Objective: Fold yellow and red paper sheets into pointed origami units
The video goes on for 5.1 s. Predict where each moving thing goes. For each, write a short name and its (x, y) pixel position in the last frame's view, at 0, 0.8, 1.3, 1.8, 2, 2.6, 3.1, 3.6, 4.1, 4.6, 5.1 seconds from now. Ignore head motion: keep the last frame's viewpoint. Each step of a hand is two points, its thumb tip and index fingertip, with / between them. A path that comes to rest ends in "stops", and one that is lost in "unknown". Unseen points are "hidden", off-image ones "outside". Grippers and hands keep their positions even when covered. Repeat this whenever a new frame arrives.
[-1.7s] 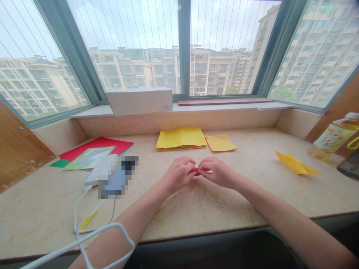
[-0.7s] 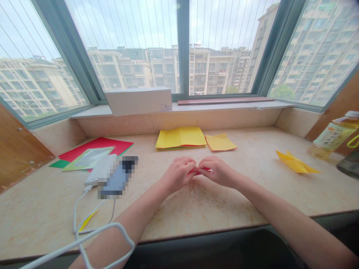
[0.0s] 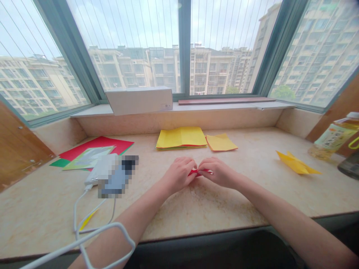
left hand: (198, 173)/(196, 173) (198, 171)/(197, 173) (194, 170)/(193, 172) (194, 170)/(191, 173) (194, 170)/(191, 173) (194, 171)/(192, 173) (190, 170)/(188, 174) (193, 171)/(187, 176) (194, 172)/(191, 177) (194, 171)/(190, 176) (196, 169)/(191, 169)
right hand: (199, 173)/(199, 176) (199, 172)/(199, 174) (200, 171)/(200, 173) (198, 172)/(202, 174) (198, 171)/(202, 173) (197, 172)/(202, 173) (200, 170)/(203, 173) (202, 168)/(205, 173) (200, 173)/(202, 176) (199, 171)/(203, 175) (199, 168)/(202, 169)

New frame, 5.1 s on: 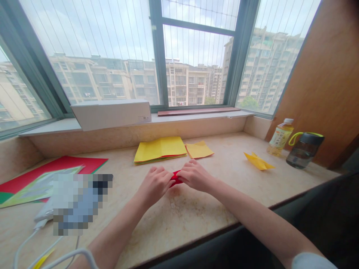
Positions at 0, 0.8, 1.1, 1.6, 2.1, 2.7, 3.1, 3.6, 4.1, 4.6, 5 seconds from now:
red paper origami unit: (176, 178) (263, 147) (265, 150) (269, 156) (273, 161) stops
small yellow square paper sheet: (199, 150) (199, 150) (199, 150) (199, 150) (199, 150) (201, 146) (197, 146) (170, 164) (175, 174) (171, 177) (177, 175)
left hand: (175, 180)/(171, 181) (168, 174)/(167, 179) (169, 174)/(167, 179) (169, 174)/(168, 180) (169, 175)/(168, 180) (173, 176)/(170, 184) (173, 177)/(173, 183) (168, 166)/(171, 166) (168, 167)/(171, 165) (163, 165)/(163, 161) (167, 166)/(170, 165)
right hand: (179, 179)/(182, 180) (268, 149)/(267, 149) unknown

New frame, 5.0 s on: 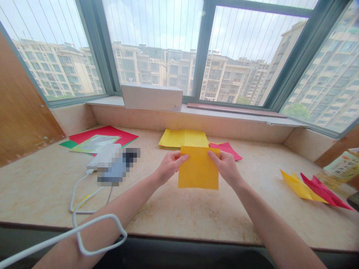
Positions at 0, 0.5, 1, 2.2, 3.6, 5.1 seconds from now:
small yellow square paper sheet: (199, 168) (200, 156) (199, 142) (194, 165) (195, 168) (192, 175)
left hand: (190, 156)/(193, 156) (189, 155)/(191, 155) (190, 156)/(191, 155) (181, 148)/(186, 153) (198, 169)/(200, 165) (199, 170)/(197, 170)
right hand: (209, 152)/(206, 156) (213, 151)/(211, 150) (211, 153)/(211, 152) (215, 170)/(207, 168) (212, 151)/(207, 145) (203, 168)/(193, 164)

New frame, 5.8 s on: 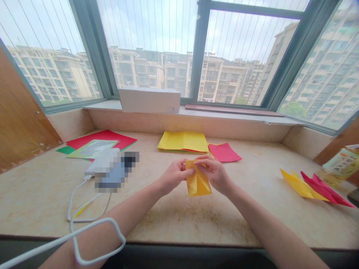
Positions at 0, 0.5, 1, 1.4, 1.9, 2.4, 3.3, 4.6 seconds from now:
small yellow square paper sheet: (197, 179) (192, 168) (192, 163) (194, 163) (193, 167) (191, 165) (195, 168) (191, 166)
left hand: (198, 170)/(196, 166) (192, 163)/(189, 158) (194, 164)/(191, 161) (197, 168)/(194, 162) (197, 164)/(200, 170) (185, 160)/(202, 165) (194, 164)/(195, 174) (195, 168)/(193, 162)
right hand: (199, 167)/(193, 165) (197, 177)/(188, 168) (196, 173)/(192, 175) (199, 164)/(202, 156) (196, 166)/(195, 161) (191, 177)/(184, 164) (199, 163)/(198, 166) (199, 163)/(196, 157)

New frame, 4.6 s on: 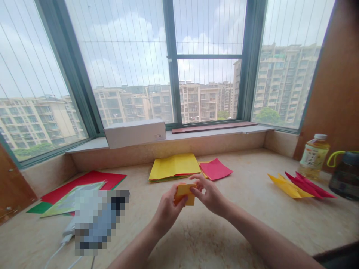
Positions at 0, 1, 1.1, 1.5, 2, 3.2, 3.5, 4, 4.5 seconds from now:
small yellow square paper sheet: (185, 194) (188, 199) (188, 198) (189, 199) (191, 196) (185, 191) (185, 194) (192, 199) (189, 212)
left hand: (189, 196)/(187, 189) (187, 205)/(185, 180) (187, 202)/(183, 180) (190, 198)/(190, 188) (192, 200)/(193, 195) (175, 189)/(175, 178) (177, 190)/(175, 178) (184, 192)/(192, 194) (194, 200)/(193, 208)
right hand: (192, 189)/(189, 183) (193, 188)/(187, 187) (193, 188)/(187, 189) (190, 198)/(185, 184) (197, 180)/(192, 177) (199, 191)/(189, 187) (196, 191)/(191, 191) (198, 188)/(196, 187) (193, 194)/(190, 188)

